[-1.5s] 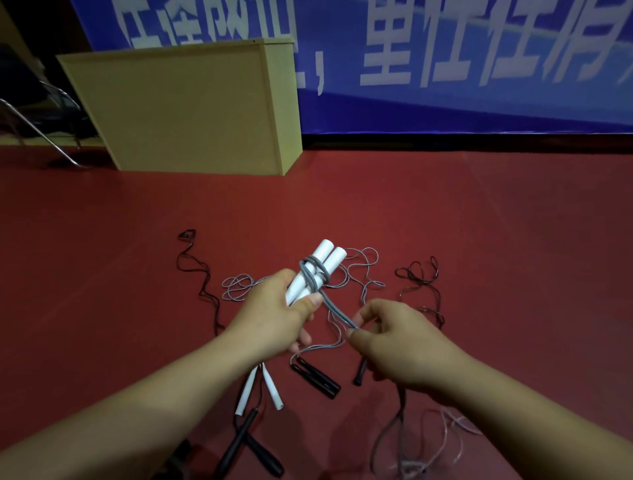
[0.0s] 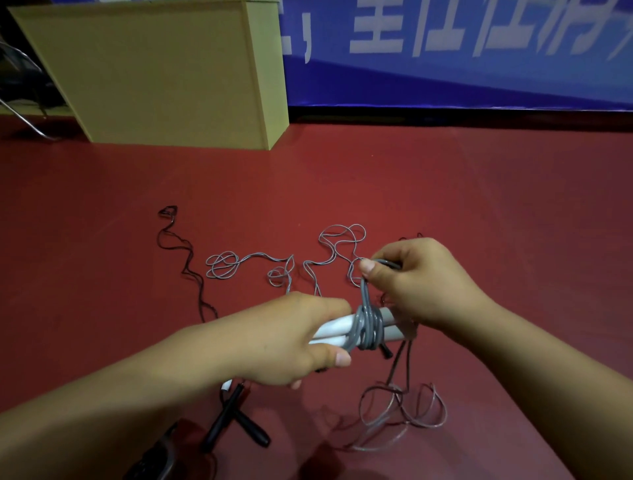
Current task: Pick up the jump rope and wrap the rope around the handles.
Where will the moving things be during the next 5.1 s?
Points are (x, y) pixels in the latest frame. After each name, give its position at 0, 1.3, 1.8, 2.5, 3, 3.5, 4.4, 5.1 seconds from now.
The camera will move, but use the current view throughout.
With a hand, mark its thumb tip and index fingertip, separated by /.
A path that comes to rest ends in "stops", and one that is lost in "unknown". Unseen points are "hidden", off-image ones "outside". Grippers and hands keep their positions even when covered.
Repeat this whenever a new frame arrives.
gray jump rope with white handles: (364, 329) (303, 239) (277, 256) (290, 269) (357, 323) (385, 347) (340, 245) (298, 235)
left hand: (348, 354)/(334, 337) (298, 270)/(299, 277) (267, 278)/(269, 283) (278, 288)/(277, 290) (341, 346)/(315, 344) (361, 370)/(329, 360) (335, 276)/(320, 290) (296, 258)/(286, 278)
right hand: (359, 258)/(380, 282) (335, 267)/(340, 310) (314, 317)/(326, 319) (300, 298)/(339, 321) (350, 249)/(361, 282) (353, 285)/(367, 289) (339, 273)/(339, 298) (338, 293)/(358, 325)

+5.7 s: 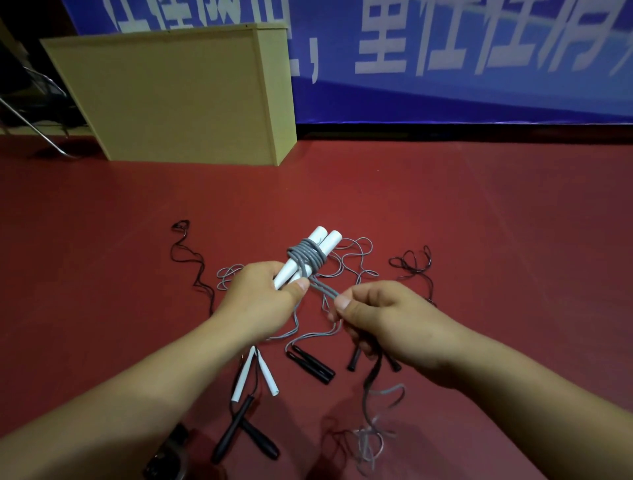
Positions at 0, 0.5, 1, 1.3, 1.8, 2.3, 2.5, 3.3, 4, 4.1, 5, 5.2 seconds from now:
gray jump rope with white handles: (306, 257) (344, 312) (361, 355) (383, 372) (357, 279) (323, 269) (323, 277) (352, 355) (388, 320) (384, 301) (328, 271) (331, 269)
left hand: (301, 278)/(291, 298) (335, 331)/(315, 330) (340, 377)/(324, 372) (344, 398)/(342, 390) (346, 316)/(343, 320) (312, 294)/(308, 292) (310, 299)/(306, 289) (330, 363)/(324, 352) (363, 350)/(368, 348) (364, 332)/(374, 328) (326, 288)/(311, 309) (323, 286)/(307, 304)
right hand: (332, 298)/(334, 326) (354, 285)/(364, 316) (346, 323)/(365, 309) (360, 325)/(362, 311) (355, 300)/(354, 319) (330, 321)/(350, 339) (327, 321)/(345, 339) (348, 322)/(356, 321) (369, 297)/(380, 294) (379, 305)/(381, 297) (339, 319)/(352, 328) (342, 305)/(357, 319)

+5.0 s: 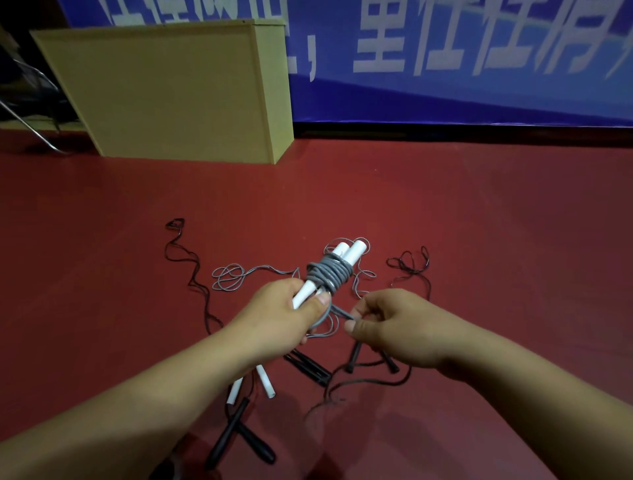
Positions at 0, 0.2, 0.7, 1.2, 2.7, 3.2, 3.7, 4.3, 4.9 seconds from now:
gray jump rope with white handles: (329, 273) (332, 271) (339, 267) (369, 372) (320, 254) (342, 269) (345, 257) (391, 353) (402, 383)
left hand: (327, 290)/(312, 313) (324, 289)/(307, 307) (334, 290)/(319, 299) (346, 379)/(336, 361) (311, 272)/(311, 286) (326, 284)/(311, 295) (332, 273)/(320, 279) (353, 337)/(341, 335) (360, 359)/(358, 360)
right hand: (340, 323)/(353, 332) (344, 309)/(359, 323) (359, 280)/(380, 304) (354, 301)/(385, 336) (350, 316)/(347, 326) (364, 280)/(369, 292) (369, 281)/(382, 294) (362, 275)/(380, 260) (378, 294)/(382, 297)

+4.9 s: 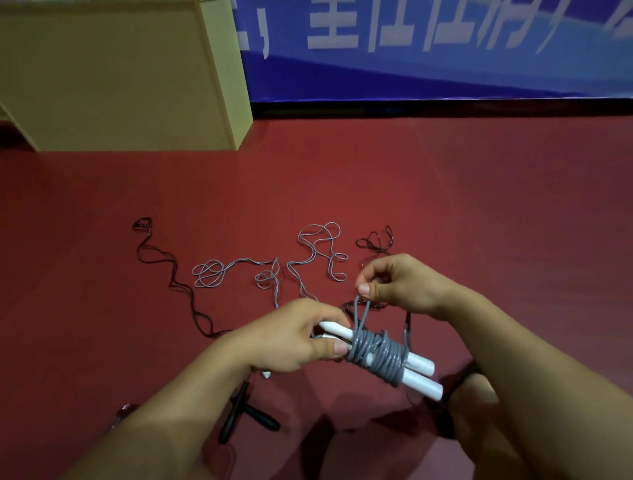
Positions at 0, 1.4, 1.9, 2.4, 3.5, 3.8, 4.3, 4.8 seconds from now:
gray jump rope with white handles: (379, 356) (331, 266) (329, 272) (353, 309) (332, 240) (321, 241) (313, 259) (312, 301)
left hand: (348, 345)/(347, 346) (312, 271)/(303, 286) (314, 278)/(304, 284) (335, 305)/(321, 308) (306, 257)/(314, 259) (297, 253)/(298, 265) (291, 264)/(285, 277) (312, 292)/(296, 302)
right hand: (356, 290)/(359, 293) (337, 300)/(357, 312) (336, 286)/(353, 305) (343, 276)/(352, 282) (331, 276)/(334, 291) (316, 296)/(338, 306) (304, 300)/(330, 311) (314, 286)/(315, 289)

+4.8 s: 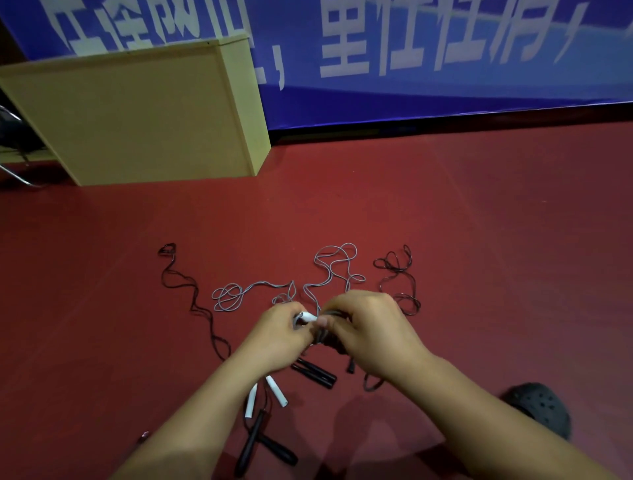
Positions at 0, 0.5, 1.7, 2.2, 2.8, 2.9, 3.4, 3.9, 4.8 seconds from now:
gray jump rope with white handles: (320, 331) (348, 340) (369, 293) (338, 285) (315, 287) (318, 290) (346, 343) (352, 353) (346, 333)
left hand: (321, 320)/(305, 331) (326, 322)/(318, 336) (341, 311)/(342, 313) (315, 289)/(316, 302) (300, 293)/(294, 302) (301, 295)/(297, 302) (320, 325)/(304, 337) (322, 327)/(322, 337) (315, 292)/(321, 287)
right hand: (321, 316)/(323, 319) (336, 302)/(339, 306) (356, 303)/(361, 309) (319, 334)/(312, 329) (321, 334)/(316, 342) (323, 323)/(321, 337) (340, 307)/(335, 312) (340, 313)/(338, 313) (328, 297)/(322, 306)

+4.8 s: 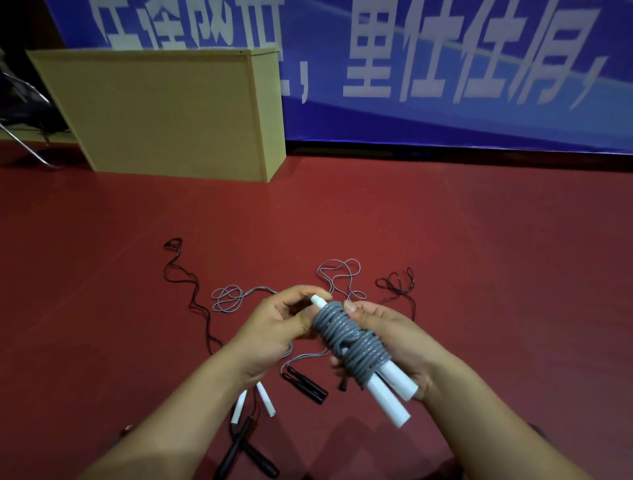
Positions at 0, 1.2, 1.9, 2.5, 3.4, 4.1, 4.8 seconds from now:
gray jump rope with white handles: (354, 346) (324, 346) (325, 352) (324, 346) (331, 351) (332, 353) (334, 365)
left hand: (329, 302)/(333, 298) (330, 290)/(343, 311) (338, 297)/(357, 328) (337, 299)/(341, 316) (340, 302)/(346, 315) (342, 304)/(356, 303) (356, 322)/(364, 323)
right hand: (340, 308)/(332, 317) (342, 303)/(354, 328) (356, 306)/(351, 299) (366, 287)/(359, 285) (359, 296)/(352, 285) (359, 303)/(351, 295) (359, 318)/(346, 307)

